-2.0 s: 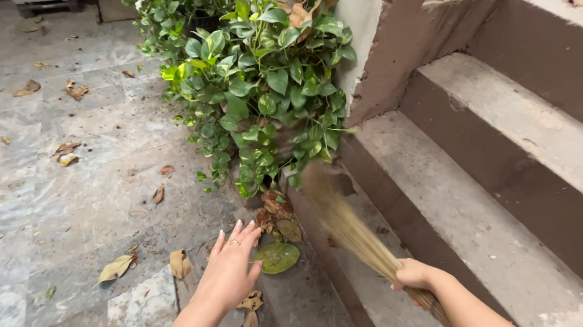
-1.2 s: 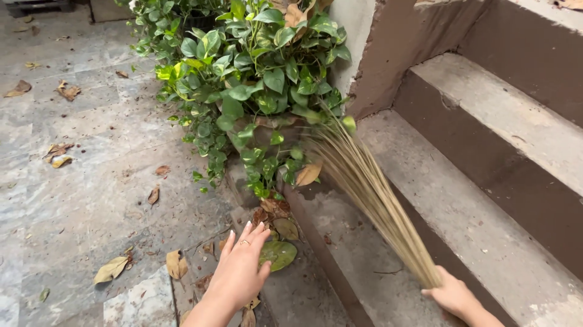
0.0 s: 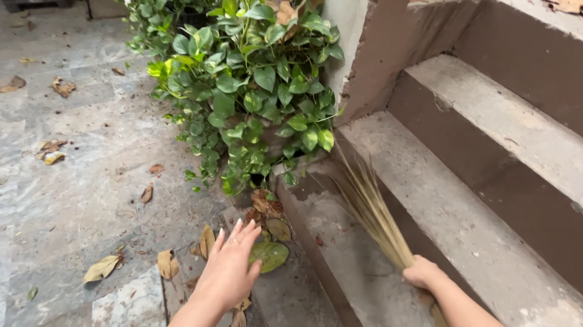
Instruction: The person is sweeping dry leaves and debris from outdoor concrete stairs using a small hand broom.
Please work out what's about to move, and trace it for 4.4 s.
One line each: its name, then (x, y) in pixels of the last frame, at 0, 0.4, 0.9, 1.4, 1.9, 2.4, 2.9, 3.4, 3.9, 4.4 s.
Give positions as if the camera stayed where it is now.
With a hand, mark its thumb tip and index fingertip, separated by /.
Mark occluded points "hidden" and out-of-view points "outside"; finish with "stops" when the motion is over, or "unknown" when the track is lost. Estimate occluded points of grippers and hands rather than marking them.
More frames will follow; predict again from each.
straw hand broom: (387, 234) (376, 236) (435, 283) (387, 322) (373, 314) outside outside (339, 323) (335, 326) outside
left hand: (257, 263)/(257, 227) (267, 265)/(267, 231) (296, 279)/(298, 243) (313, 307)/(316, 269) (320, 309)/(322, 270) (320, 319)/(324, 280) (283, 322)/(286, 282) (250, 311)/(250, 274) (218, 311)/(222, 276) (166, 300)/(175, 269)
right hand: (405, 278)/(409, 261) (433, 281)/(412, 252) outside/(483, 326) outside outside outside outside outside outside outside

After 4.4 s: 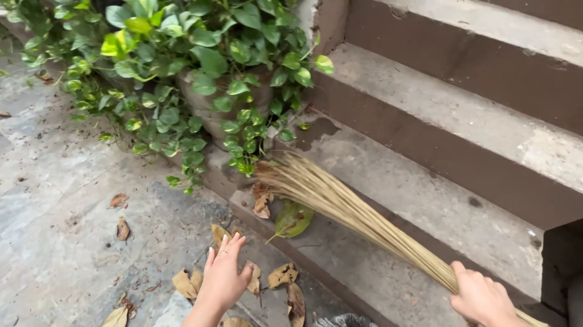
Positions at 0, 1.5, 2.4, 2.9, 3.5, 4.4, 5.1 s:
straw hand broom: (383, 232) (351, 230) (328, 257) (363, 283) (277, 286) (274, 324) outside
left hand: (250, 267)/(242, 239) (220, 313)/(210, 277) (241, 318)/(233, 280) (263, 299)/(256, 262) (191, 295)/(192, 261) (218, 292)/(233, 255) (267, 316)/(286, 280)
right hand: (463, 295)/(455, 267) (386, 275)/(389, 266) (356, 310)/(362, 296) outside (271, 317)/outside outside outside

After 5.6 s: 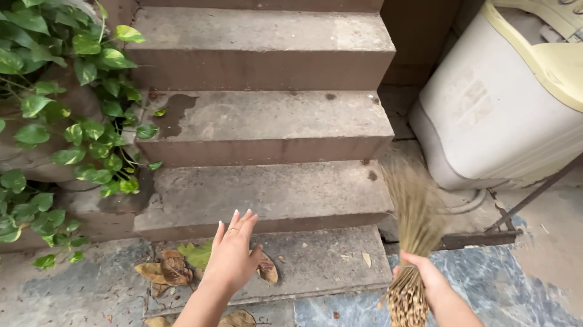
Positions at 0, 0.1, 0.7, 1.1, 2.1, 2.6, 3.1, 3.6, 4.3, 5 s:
straw hand broom: (414, 238) (406, 237) (427, 237) (413, 235) (421, 276) (321, 292) outside (308, 312) outside (322, 325)
left hand: (256, 248)/(254, 215) (265, 239)/(262, 208) (273, 231)/(270, 200) (281, 232)/(277, 202) (228, 266)/(220, 234) (160, 318)/(151, 285) outside/(101, 325) outside outside outside
right hand: (402, 252)/(399, 266) (397, 250)/(395, 265) (418, 246)/(417, 256) (411, 247)/(411, 265) (410, 274)/(409, 286) outside/(316, 317) outside outside outside outside

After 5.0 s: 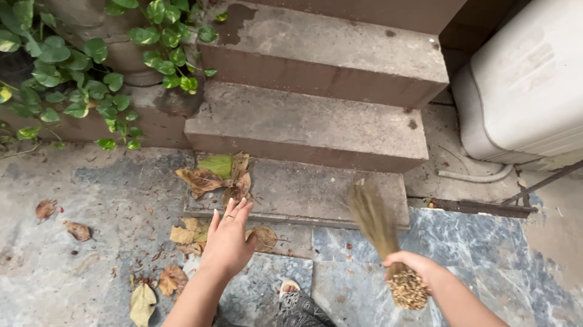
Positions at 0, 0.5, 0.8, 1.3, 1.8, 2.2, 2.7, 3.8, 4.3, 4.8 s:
straw hand broom: (384, 242) (260, 248) (198, 253) (245, 253) (173, 296) (260, 268) (190, 324) outside outside (275, 311)
large green leaf: (217, 165) (217, 165) (145, 171) (29, 191) stops
round tan leaf: (262, 239) (262, 239) (262, 239) (262, 239) (262, 239) (262, 239) (262, 239) (262, 239) (262, 239) (277, 254)
left hand: (253, 236)/(249, 202) (173, 257)/(167, 224) (141, 276)/(135, 239) (126, 284)/(123, 246) (121, 283)/(120, 244) (136, 288)/(136, 250) (153, 304)/(155, 264) outside/(132, 301) outside/(104, 320) outside/(102, 310)
right hand: (386, 263)/(387, 275) (263, 275)/(266, 277) (209, 303)/(212, 294) (252, 310)/(256, 291) outside/(203, 318) (263, 326)/(270, 310) outside outside outside outside

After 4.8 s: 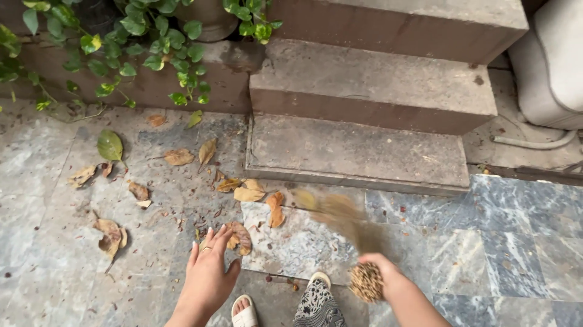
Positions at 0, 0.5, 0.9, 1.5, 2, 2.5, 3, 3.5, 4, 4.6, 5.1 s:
straw hand broom: (363, 243) (338, 255) (293, 253) (320, 253) (331, 262) (327, 239) (363, 248) (382, 243) (365, 244) (353, 250) (248, 277)
pale yellow leaf: (205, 252) (205, 252) (205, 252) (205, 252) (205, 252) (205, 252) (205, 252) (205, 252) (205, 252) (196, 262) (186, 273)
round tan leaf: (339, 207) (364, 204) (364, 204) (364, 204) (364, 204) (364, 204) (364, 204) (364, 204) hidden hidden hidden
orange dry leaf: (275, 209) (275, 209) (264, 208) (278, 215) (444, 225) stops
left hand: (237, 263)/(230, 228) (232, 263)/(224, 228) (225, 268)/(216, 234) (230, 262)/(224, 225) (242, 260)/(234, 227) (248, 241)/(241, 210) (279, 221)/(275, 191) (289, 225)/(284, 196) (296, 228)/(288, 198) (251, 242)/(241, 212) (173, 292)/(162, 255)
right hand: (360, 258)/(358, 267) (324, 267)/(323, 275) (272, 293)/(276, 287) (314, 273)/(316, 281) (326, 304)/(326, 302) (325, 257)/(329, 265) (356, 262)/(359, 269) (374, 243)/(373, 252) (362, 245)/(360, 255) (345, 263)/(343, 270) (263, 300)/(267, 301)

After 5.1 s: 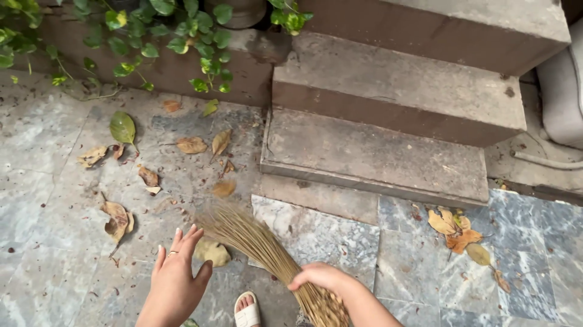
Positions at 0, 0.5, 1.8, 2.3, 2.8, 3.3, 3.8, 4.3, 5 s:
straw hand broom: (278, 262) (269, 284) outside outside outside outside outside outside outside
pale yellow leaf: (212, 252) (206, 249) (144, 292) stops
left hand: (208, 266)/(199, 228) (190, 288)/(181, 252) outside outside outside outside outside outside outside
right hand: (293, 286)/(294, 288) (285, 312)/(289, 312) outside outside outside outside outside outside outside

